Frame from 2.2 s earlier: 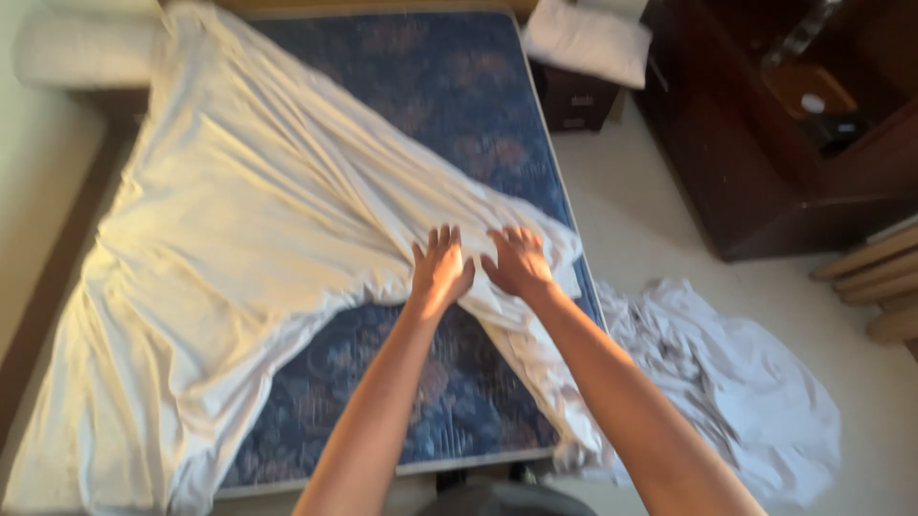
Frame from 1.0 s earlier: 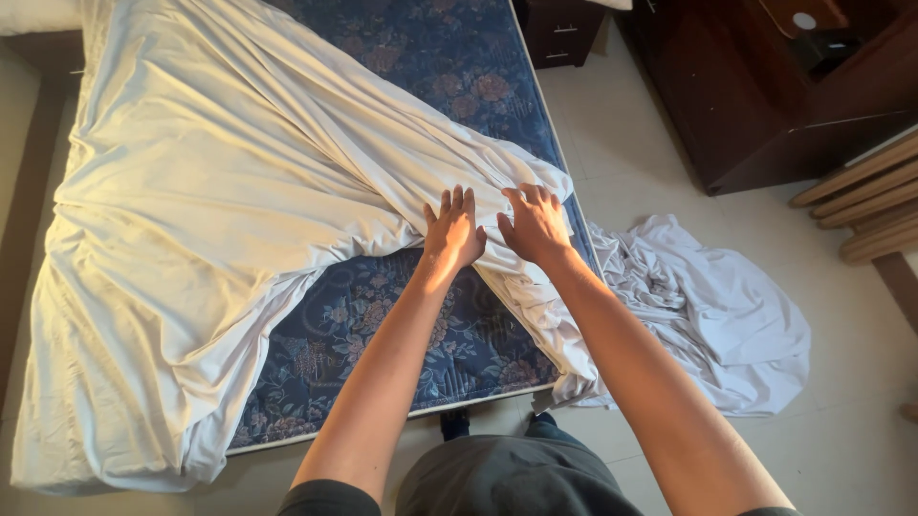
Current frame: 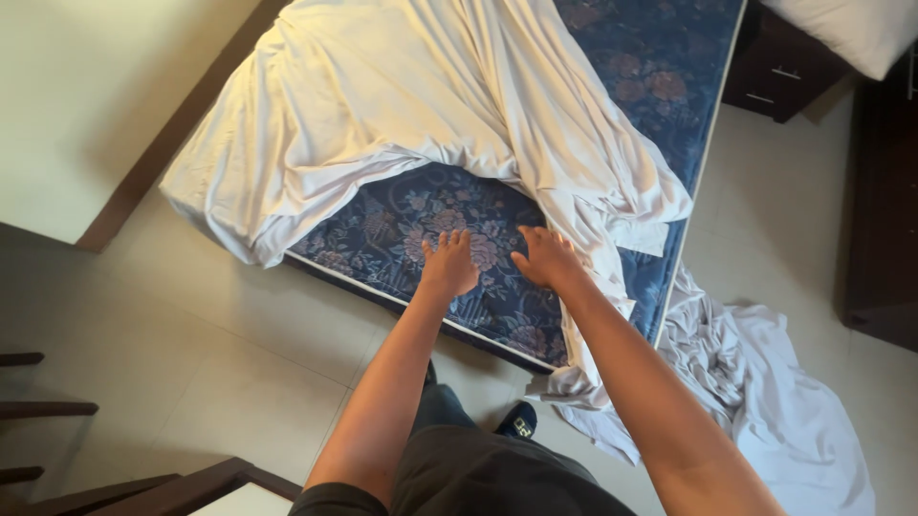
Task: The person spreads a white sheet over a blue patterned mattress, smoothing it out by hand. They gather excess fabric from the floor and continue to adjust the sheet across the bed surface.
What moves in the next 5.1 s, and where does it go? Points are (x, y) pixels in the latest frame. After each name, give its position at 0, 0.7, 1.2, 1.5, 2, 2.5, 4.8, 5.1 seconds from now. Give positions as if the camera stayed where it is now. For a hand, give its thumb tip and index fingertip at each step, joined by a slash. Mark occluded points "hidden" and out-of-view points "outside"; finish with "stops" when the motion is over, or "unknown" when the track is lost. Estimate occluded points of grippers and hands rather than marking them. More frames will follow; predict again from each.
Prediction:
crumpled pale lilac-white sheet: (760, 409) (760, 409) (760, 409) (760, 409) (760, 409) (760, 409) (702, 404) (692, 390)
left hand: (474, 265)/(463, 230) (456, 264)/(461, 227) (561, 322)/(584, 287) (589, 355)/(606, 315) (615, 386)/(625, 345) (635, 334)/(644, 299) (656, 342)/(665, 313) (646, 354)/(656, 324)
right hand: (513, 255)/(524, 223) (525, 263)/(548, 239) (631, 374)/(669, 358) (673, 414)/(706, 390) (727, 442)/(763, 422) (733, 372)/(764, 352) (686, 361)/(705, 343) (667, 374)/(680, 352)

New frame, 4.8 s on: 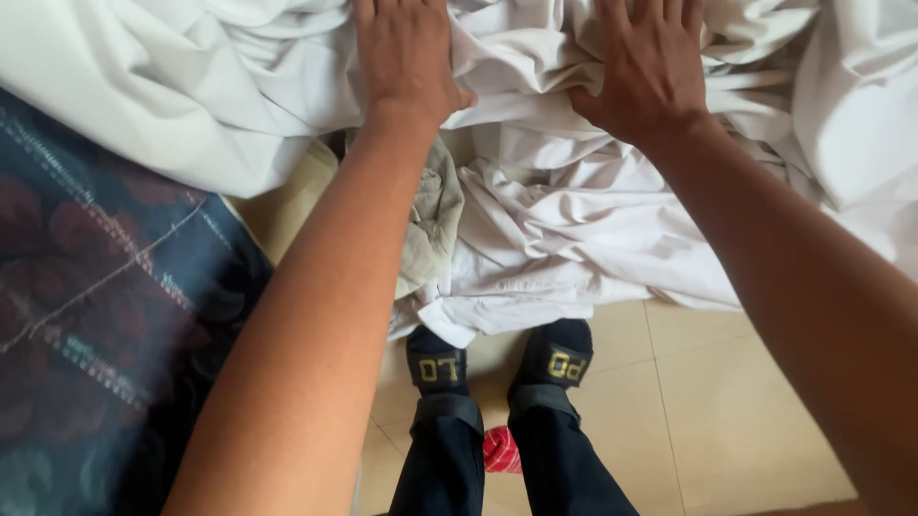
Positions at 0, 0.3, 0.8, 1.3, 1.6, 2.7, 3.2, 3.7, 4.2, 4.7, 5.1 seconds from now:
crumpled pale lilac-white sheet: (674, 158) (639, 114) (648, 104) (620, 102) (658, 107) (836, 306) (730, 251) stops
off-white towel: (427, 215) (427, 215) (427, 215) (427, 215) (427, 215) (427, 215) (427, 215) (427, 215) (439, 241) (576, 253) outside
left hand: (469, 103)/outside (478, 136)/(442, 34) (484, 183)/(460, 125) (501, 256)/(493, 221) (576, 329)/(571, 292) outside (603, 369)/(590, 312) (465, 334)/(433, 286) (480, 285)/(478, 245) (543, 291)/(546, 237) outside
right hand: (574, 96)/outside (558, 134)/(558, 47) (587, 104)/(576, 69) (615, 245)/(593, 204) (710, 318)/(691, 266) unknown

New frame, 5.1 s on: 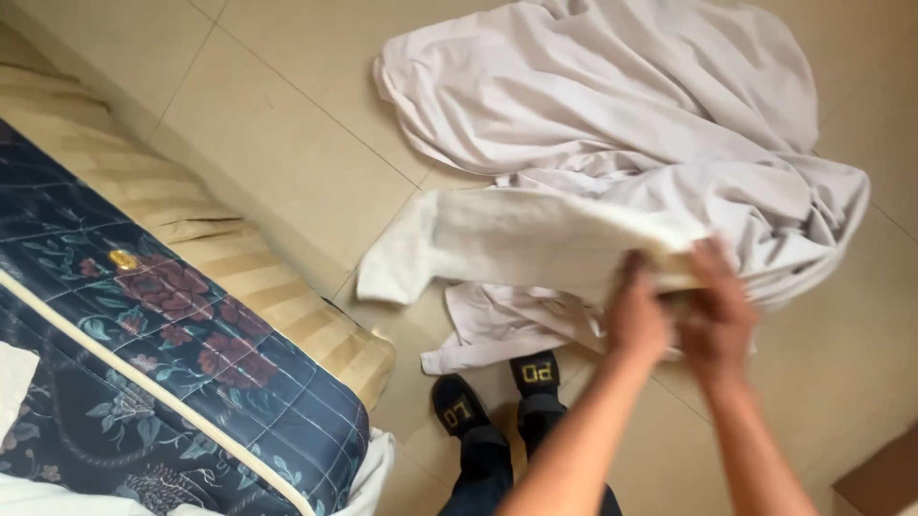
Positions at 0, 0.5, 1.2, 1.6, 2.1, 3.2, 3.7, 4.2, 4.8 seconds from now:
off-white towel: (538, 241) (756, 234) (469, 318) stops
left hand: (659, 286)/(639, 249) (903, 338)/(890, 280) (513, 335)/(479, 300) (343, 384)/(291, 352) outside unknown
right hand: (697, 297)/(694, 255) outside (568, 323)/(559, 288) (349, 383)/(313, 340) outside unknown

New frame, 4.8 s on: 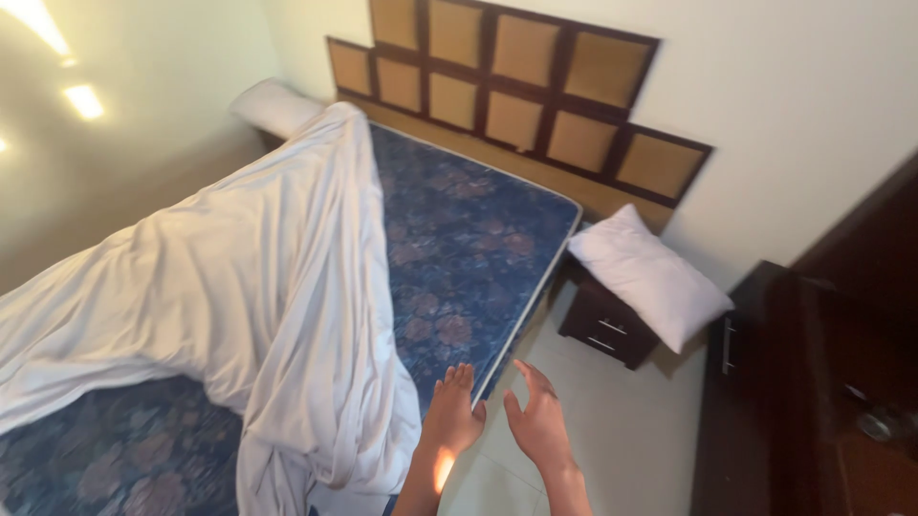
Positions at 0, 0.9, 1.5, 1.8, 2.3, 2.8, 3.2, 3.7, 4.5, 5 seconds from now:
white bed sheet: (244, 294) (244, 294) (244, 294) (244, 294) (244, 294) (244, 294) (244, 294) (244, 294) (320, 374) (325, 375)
left hand: (479, 404)/(467, 365) (437, 292)/(418, 269) (417, 271)/(389, 259) (429, 292)/(397, 287) (420, 298)/(388, 294) (378, 312)/(347, 310) (352, 327)/(324, 329) (367, 373)/(343, 380) (377, 393)/(346, 392) (377, 395)/(352, 386)
right hand: (507, 394)/(519, 362) (449, 268)/(452, 243) (429, 238)/(420, 220) (439, 259)/(427, 242) (429, 267)/(414, 251) (389, 278)/(369, 265) (366, 295)/(337, 283) (371, 347)/(346, 340) (377, 383)/(357, 365) (371, 376)/(356, 360)

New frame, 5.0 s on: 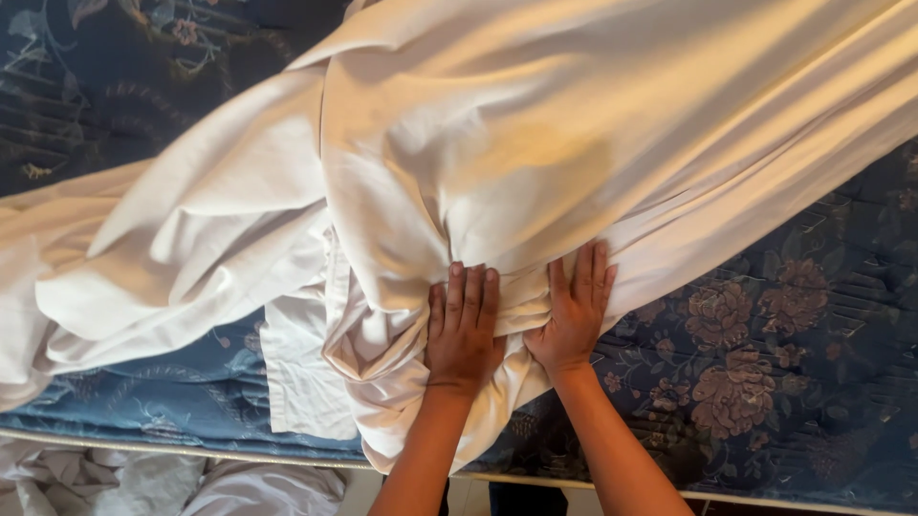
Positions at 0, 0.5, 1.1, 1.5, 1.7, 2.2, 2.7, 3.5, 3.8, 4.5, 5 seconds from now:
white bed sheet: (502, 158) (447, 194) (495, 262) (460, 270) (440, 269) (421, 268) (504, 300) (733, 379) (699, 362) (626, 317) (783, 390)
left hand: (492, 322)/(489, 271) (505, 370)/(501, 321) (604, 461)/(604, 418) (604, 451)/(604, 409) (631, 494)/(610, 434) (560, 448)/(568, 416) (669, 515)/(672, 476) outside outside (762, 494)/(771, 463) outside
right hand: (526, 299)/(556, 250) (542, 344)/(554, 295) (640, 456)/(655, 416) (639, 450)/(656, 413) (662, 473)/(663, 432) (615, 428)/(614, 397) (745, 496)/(749, 474) outside outside (802, 471)/(822, 453) outside

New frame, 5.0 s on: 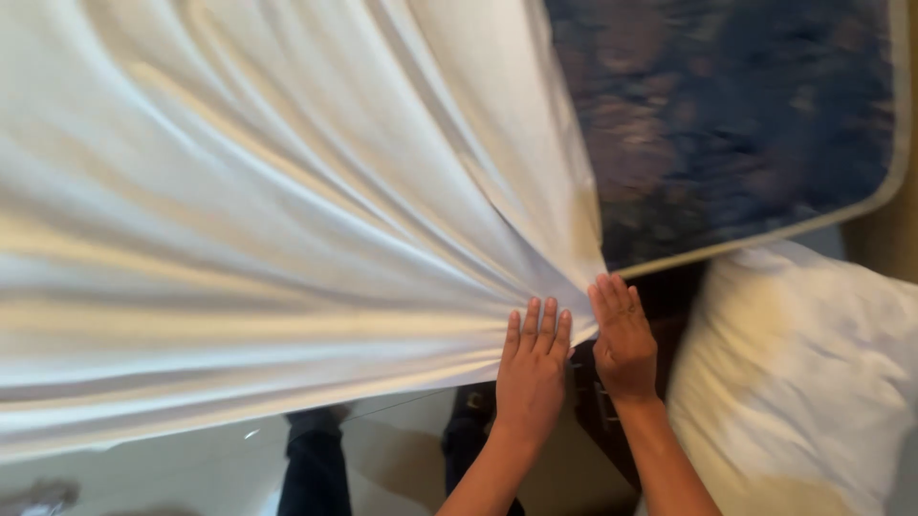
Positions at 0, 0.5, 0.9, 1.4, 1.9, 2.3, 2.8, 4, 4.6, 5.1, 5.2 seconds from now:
white bed sheet: (287, 201) (375, 179) (337, 163) (294, 131) (164, 108) (145, 111) (294, 87) (696, 24) (680, 31) (481, 59) (456, 59)
left hand: (569, 348)/(564, 311) (629, 357)/(609, 314) (557, 233)/(526, 190) (507, 210)/(508, 168) (211, 233)/(197, 179) (226, 213)/(180, 165) (520, 183)/(484, 128) (883, 161)/(880, 139) (821, 166)/(805, 122) (528, 125)/(493, 76) (496, 125)/(457, 75)
right hand: (614, 314)/(595, 284) (653, 330)/(650, 304) (593, 250)/(632, 209) (576, 237)/(587, 195) (291, 206)/(287, 152) (282, 210)/(291, 158) (499, 228)/(565, 180) (886, 230)/(892, 204) (855, 206)/(883, 181) (585, 146)/(602, 107) (554, 133)/(574, 88)

